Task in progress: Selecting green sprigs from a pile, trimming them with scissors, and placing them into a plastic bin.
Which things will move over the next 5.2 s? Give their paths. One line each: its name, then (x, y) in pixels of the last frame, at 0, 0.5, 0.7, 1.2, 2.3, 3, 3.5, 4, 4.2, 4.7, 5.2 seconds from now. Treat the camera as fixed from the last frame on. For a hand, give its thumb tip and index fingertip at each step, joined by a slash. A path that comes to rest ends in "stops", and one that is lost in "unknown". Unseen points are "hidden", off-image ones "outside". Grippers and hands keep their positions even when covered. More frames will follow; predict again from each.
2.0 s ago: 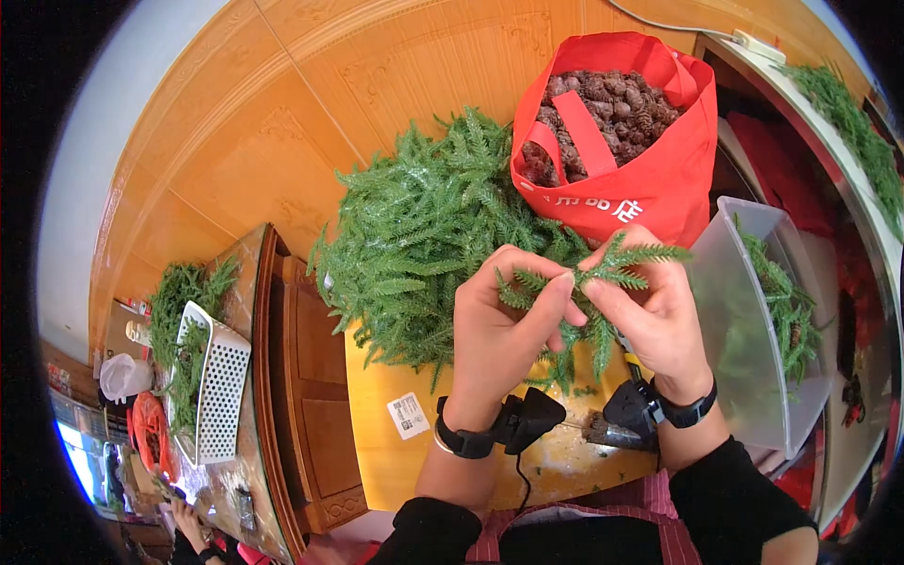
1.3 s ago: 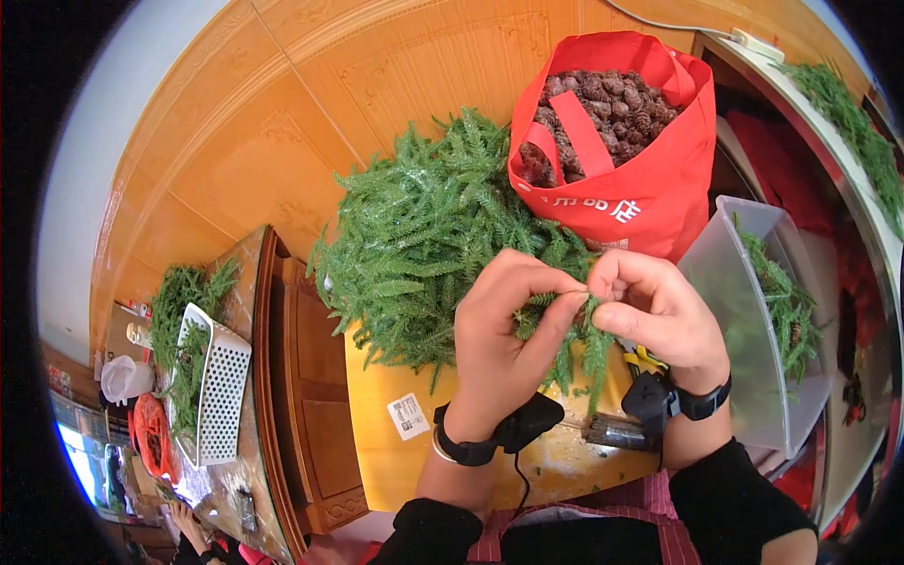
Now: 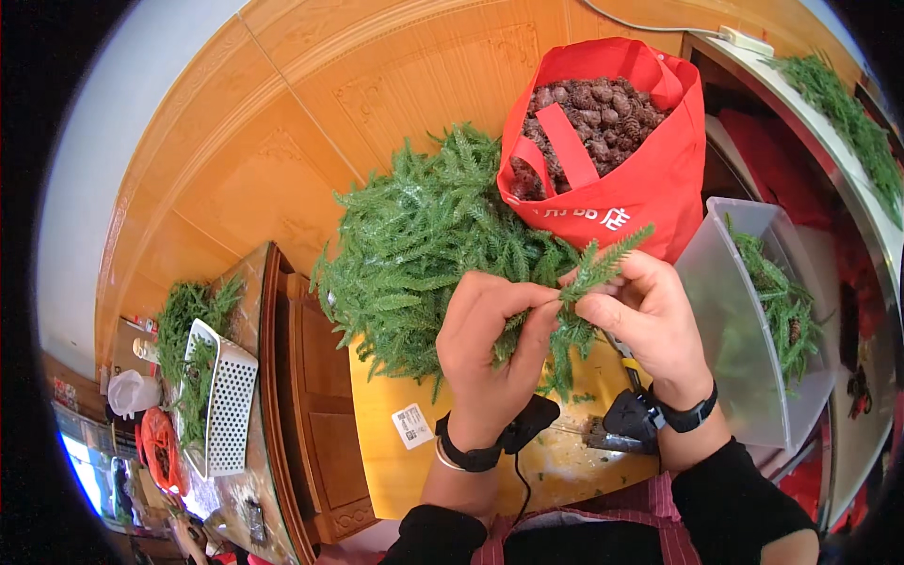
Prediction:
green pine sprig: (569, 297) (566, 297) (567, 295) (558, 292) (586, 319) (571, 305) (582, 302) (587, 319) (585, 318) (576, 311) (580, 304)
left hand: (542, 302)/(543, 300) (545, 305)/(546, 301) (543, 300)/(545, 297) (541, 291)/(540, 291) (565, 312)/(561, 308) (554, 305)/(553, 309) (562, 319)/(561, 302) (566, 331)/(575, 319) (567, 331)/(575, 323) (560, 321)/(565, 312) (564, 319)/(559, 309)
right hand: (581, 307)/(569, 277) (580, 300)/(577, 288) (578, 298)/(577, 283) (576, 295)/(571, 277) (592, 331)/(590, 320) (585, 306)/(603, 295) (599, 316)/(619, 288) (608, 333)/(607, 311) (601, 329)/(599, 307) (585, 325)/(585, 300) (588, 312)/(590, 299)

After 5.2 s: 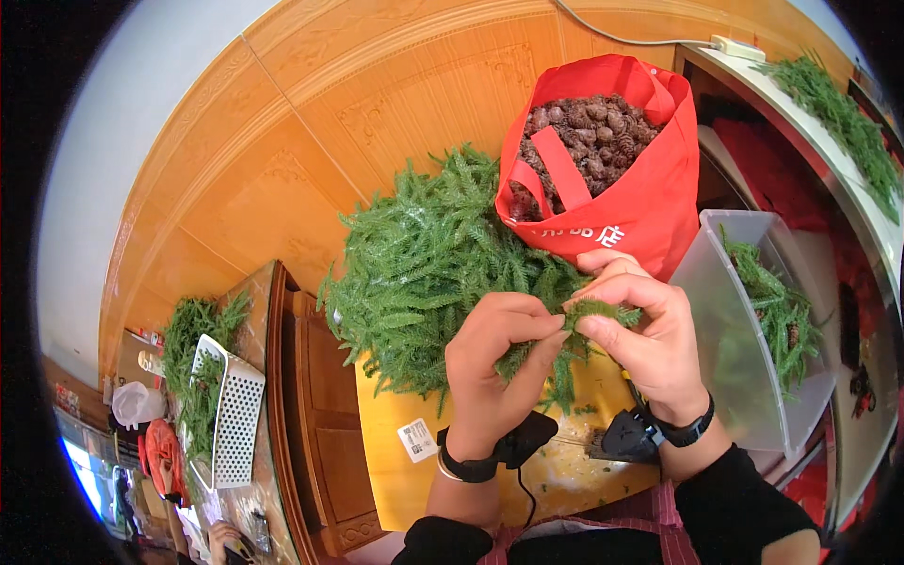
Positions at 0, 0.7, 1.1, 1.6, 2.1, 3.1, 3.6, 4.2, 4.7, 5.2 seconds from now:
left hand: (557, 335)/(552, 326) (547, 322)/(539, 313) (556, 341)/(559, 332) (556, 333)/(560, 332) (564, 339)/(555, 335) (541, 325)/(536, 303) (539, 322)/(532, 298) (538, 319)/(518, 272) (579, 359)/(551, 312) (508, 342)/(552, 330)
right hand: (580, 328)/(581, 315) (583, 325)/(581, 310) (611, 318)/(617, 324) (581, 361)/(602, 314) (591, 332)/(620, 333) (593, 309)/(611, 299) (585, 333)/(568, 297) (588, 333)/(572, 300) (586, 344)/(571, 274) (634, 379)/(619, 319)

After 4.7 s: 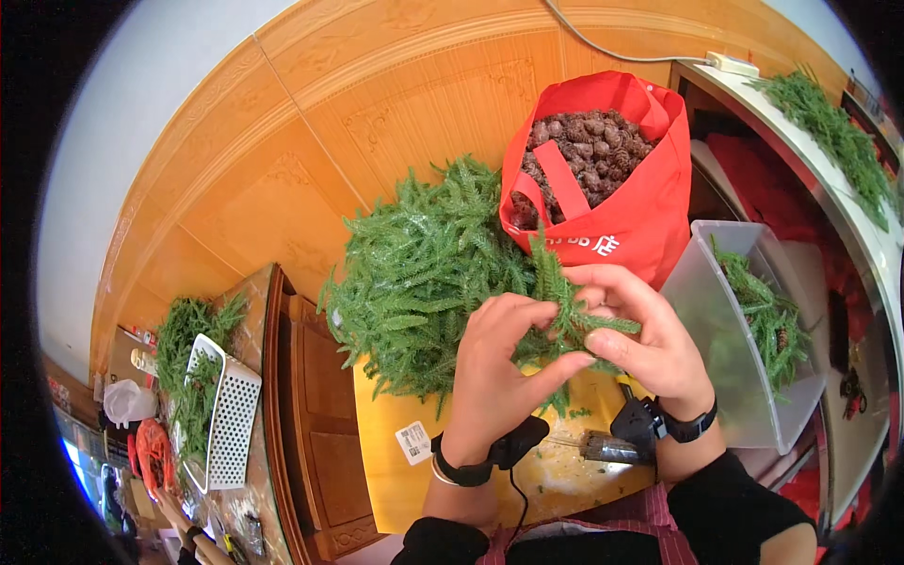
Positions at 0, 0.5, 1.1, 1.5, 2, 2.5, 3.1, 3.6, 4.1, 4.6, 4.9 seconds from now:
green pine sprig: (568, 322) (569, 322) (561, 465) (536, 486) (535, 453) (555, 442) (557, 440) (557, 458) (544, 459) (513, 452) (492, 431)
yellow and black pliers: (624, 379) (624, 379) (631, 391) (637, 401) (628, 370) (598, 446) (586, 445) (582, 457) (591, 449) (630, 398) (621, 399)
left hand: (580, 359)/(553, 314) (515, 340)/(556, 330) (542, 492)/(574, 480) (520, 496)/(529, 489) (517, 457)/(514, 444) (551, 446)/(542, 444) (555, 440)/(546, 445) (551, 448)/(545, 455) (540, 447)/(534, 455) (508, 435)/(494, 418) (555, 446)/(557, 436)
right hand: (587, 343)/(574, 279) (633, 374)/(619, 318) (599, 507)/(618, 484) (645, 427)/(656, 390) (640, 394)/(648, 377) (612, 481)/(613, 473) (605, 478)/(601, 472) (601, 481)/(616, 471) (605, 469)/(615, 462) (645, 417)/(656, 407) (641, 405)/(647, 389)

